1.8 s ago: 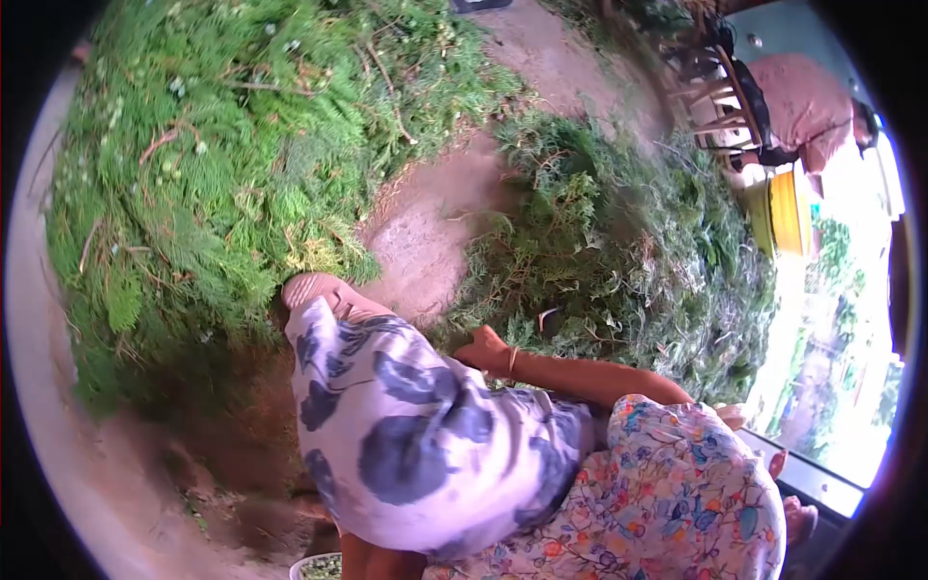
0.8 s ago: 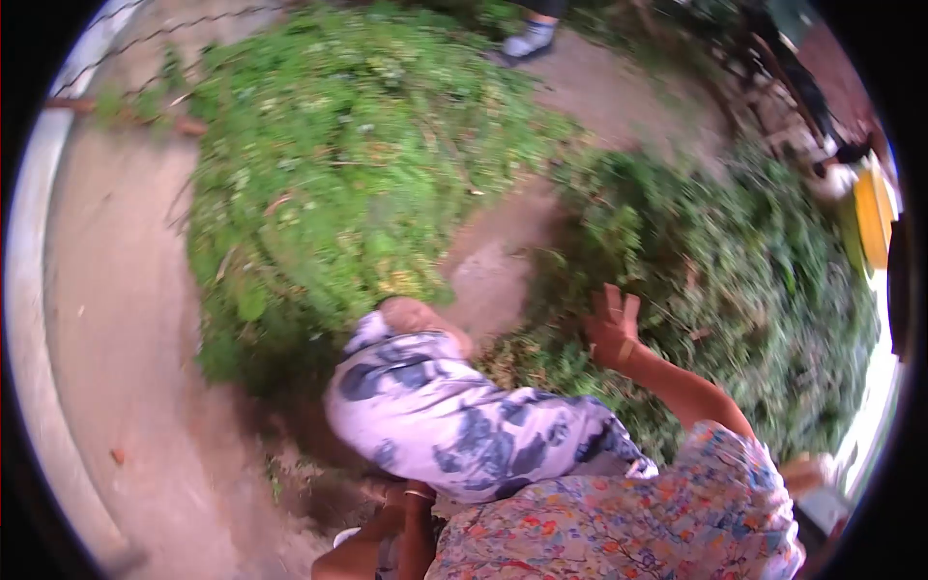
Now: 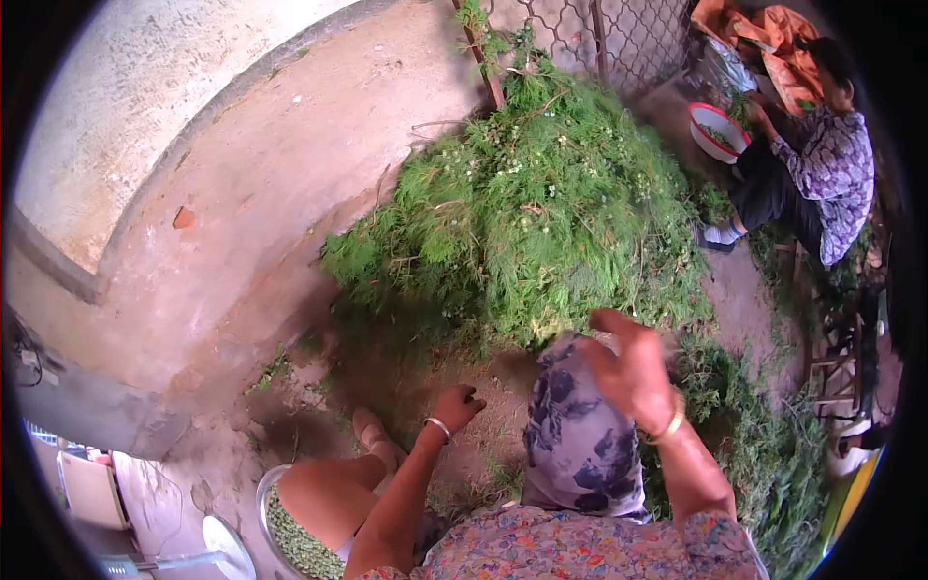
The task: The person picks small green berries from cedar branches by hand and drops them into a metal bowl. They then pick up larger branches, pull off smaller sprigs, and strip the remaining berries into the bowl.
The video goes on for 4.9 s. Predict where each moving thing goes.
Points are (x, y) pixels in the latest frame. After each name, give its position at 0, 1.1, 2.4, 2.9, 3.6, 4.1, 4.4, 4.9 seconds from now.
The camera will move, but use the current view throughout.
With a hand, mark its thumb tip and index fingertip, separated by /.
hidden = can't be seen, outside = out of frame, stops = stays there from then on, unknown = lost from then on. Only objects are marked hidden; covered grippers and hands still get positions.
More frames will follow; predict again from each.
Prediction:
cedar branch with green berries: hidden (526, 154) (409, 362) (409, 330) (334, 311) (357, 356) (344, 322) (330, 334)
left hand: (483, 404)/(473, 391) (524, 188)/(504, 172) (405, 416)/(400, 416) (438, 354)/(433, 348) (375, 399)/(376, 368) (406, 412)/(403, 390) (331, 379)/(325, 361) (298, 360)/(287, 352)
right hand: (586, 345)/(596, 320) (521, 297)/(523, 284) (448, 290)/(455, 272) (427, 311)/(437, 302) (345, 339)/(350, 354) (372, 351)/(381, 356) (360, 318)/(371, 332) (348, 356)/(371, 336)

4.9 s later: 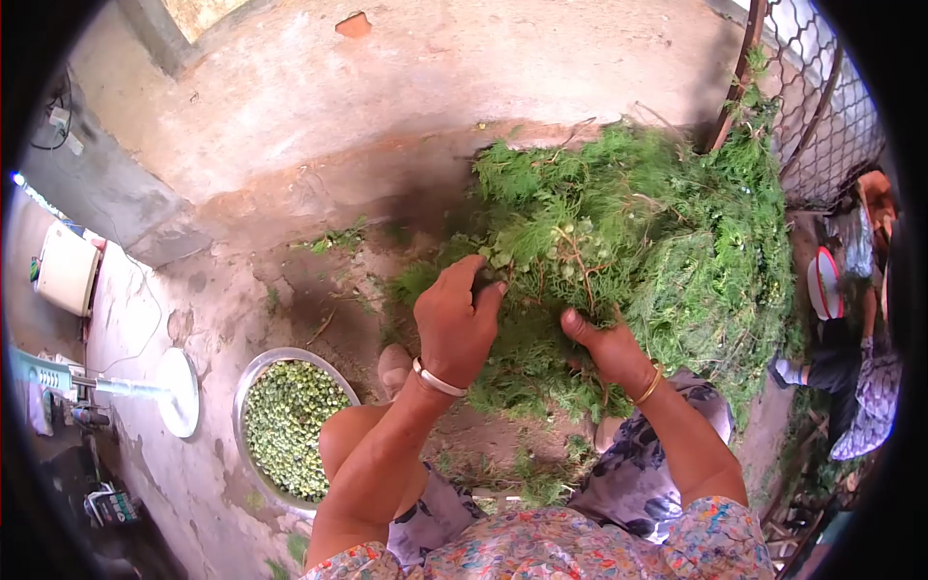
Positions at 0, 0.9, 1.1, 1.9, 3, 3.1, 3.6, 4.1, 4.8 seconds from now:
cedar branch with green berries: (551, 275) (550, 279) (545, 291) (547, 286) (541, 302) (544, 302) (537, 319) (548, 302) (551, 308)
left hand: (495, 285)/(483, 266) (494, 278)/(481, 262) (495, 286)/(485, 268) (454, 271)/(460, 270) (408, 261)/(413, 258) (424, 270)/(431, 265) (484, 297)/(477, 283) (400, 262)/(428, 260) (467, 287)/(468, 290)
right hand: (563, 316)/(568, 297) (561, 330)/(568, 309) (560, 333)/(555, 312) (570, 321)/(569, 307) (576, 330)/(573, 310) (575, 334)/(570, 321) (561, 355)/(567, 319) (582, 332)/(577, 321) (578, 338)/(583, 311)

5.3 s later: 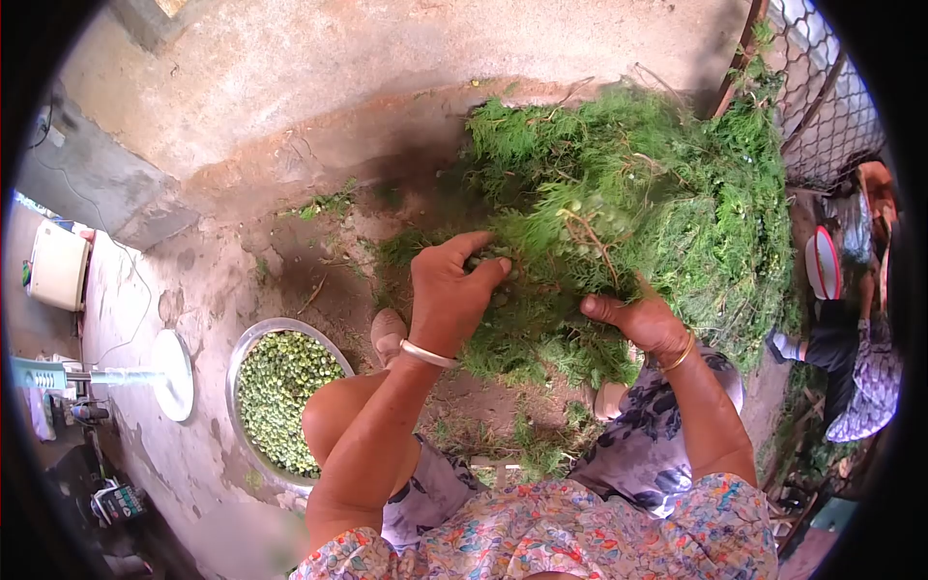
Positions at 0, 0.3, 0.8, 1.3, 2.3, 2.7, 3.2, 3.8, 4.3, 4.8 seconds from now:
cedar branch with green berries: (557, 264) (563, 262) (563, 255) (559, 269) (569, 258) (569, 262) (574, 237) (576, 246) (587, 224) (576, 241)
handful of green berries: hidden hidden hidden hidden (441, 273) hidden hidden hidden (416, 255) hidden
left hand: (503, 260)/(495, 252) (498, 263)/(491, 251) (427, 225)/(427, 224) (501, 262)/(492, 252) (440, 238)/(455, 226) (493, 252)/(489, 255) (468, 245)/(474, 236) (480, 246)/(479, 251) (396, 221)/(425, 214) (513, 264)/(507, 258)
right hand: (582, 299)/(580, 275) (587, 298)/(581, 275) (600, 288)/(589, 273) (589, 302)/(602, 273) (603, 295)/(602, 274) (596, 302)/(605, 273) (620, 276)/(623, 259) (607, 290)/(604, 273) (641, 257)/(618, 276) (603, 280)/(604, 260)

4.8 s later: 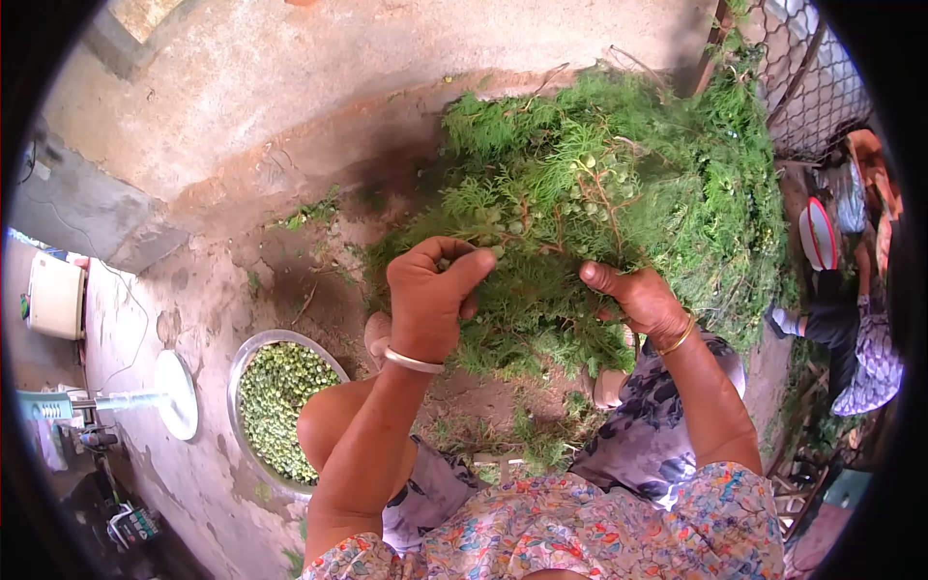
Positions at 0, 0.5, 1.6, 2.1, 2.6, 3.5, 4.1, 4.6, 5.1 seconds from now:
cedar branch with green berries: (551, 232) (551, 239) (536, 233) (562, 208) (549, 226) (514, 406) (583, 423) (541, 444) (534, 432)
handful of green berries: hidden hidden hidden (495, 301) hidden hidden (497, 509) (503, 503) (495, 503)
left hand: (485, 261)/(480, 256) (491, 262)/(489, 261) (546, 305)/(532, 301) (501, 269)/(517, 276) (550, 309)/(546, 307) (485, 506)/(481, 504) (472, 501)/(510, 485) (491, 494)/(508, 478) (509, 504)/(509, 493)
right hand: (582, 270)/(585, 249) (584, 274)/(582, 245) (546, 307)/(564, 253) (561, 276)/(552, 260) (553, 290)/(544, 279) (507, 496)/(518, 450) (571, 494)/(586, 458) (529, 512)/(540, 492) (528, 495)/(542, 471)

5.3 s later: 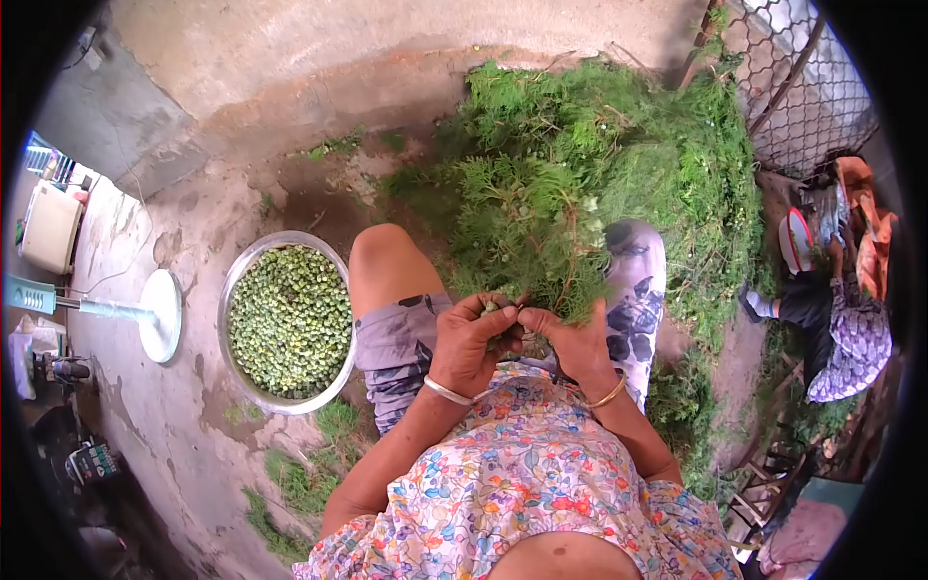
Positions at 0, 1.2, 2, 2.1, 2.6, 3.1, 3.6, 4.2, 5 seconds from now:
cedar branch with green berries: (536, 236) (547, 229) (537, 242) (524, 242) (562, 223) (541, 236) (539, 243) (553, 227) (551, 232)
handful of green berries: hidden hidden hidden hidden (396, 299) hidden hidden (413, 279) hidden
left hand: (510, 310)/(508, 305) (490, 322)/(489, 316) (486, 290)/(479, 295) (474, 290)/(469, 294) (394, 280)/(398, 277) (477, 286)/(489, 275) (485, 296)/(496, 295) (414, 270)/(424, 264) (316, 284)/(292, 256)
right hand: (525, 313)/(533, 292) (587, 277)/(567, 290) (566, 288)/(553, 289) (553, 290)/(542, 291) (589, 275)/(572, 271) (579, 281)/(566, 276) (575, 289)/(562, 287) (587, 280)/(583, 285) (561, 295)/(564, 295)

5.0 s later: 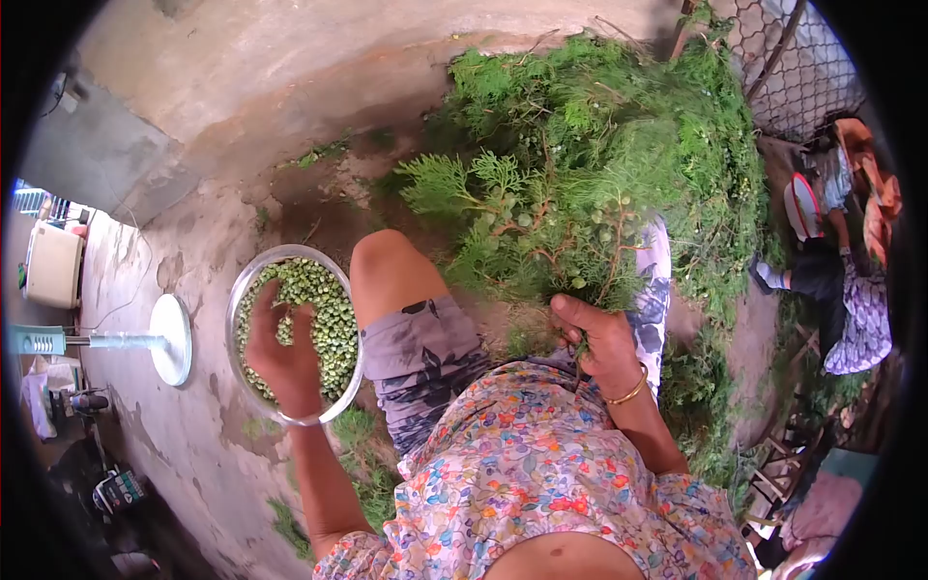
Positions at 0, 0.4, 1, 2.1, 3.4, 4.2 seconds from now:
cedar branch with green berries: (544, 232) (540, 240) (554, 231) (544, 258) (539, 249) (549, 240)
left hand: (305, 311)/(278, 286) (528, 335)/(533, 317) (533, 300)/(532, 266) (498, 277)/(491, 278) (494, 295)/(504, 286) (502, 292)/(511, 295)
right hand: (559, 299)/(563, 298) (562, 300)/(564, 279) (603, 285)/(578, 319) (568, 298)/(564, 330) (577, 295)/(572, 326) (556, 305)/(550, 309)

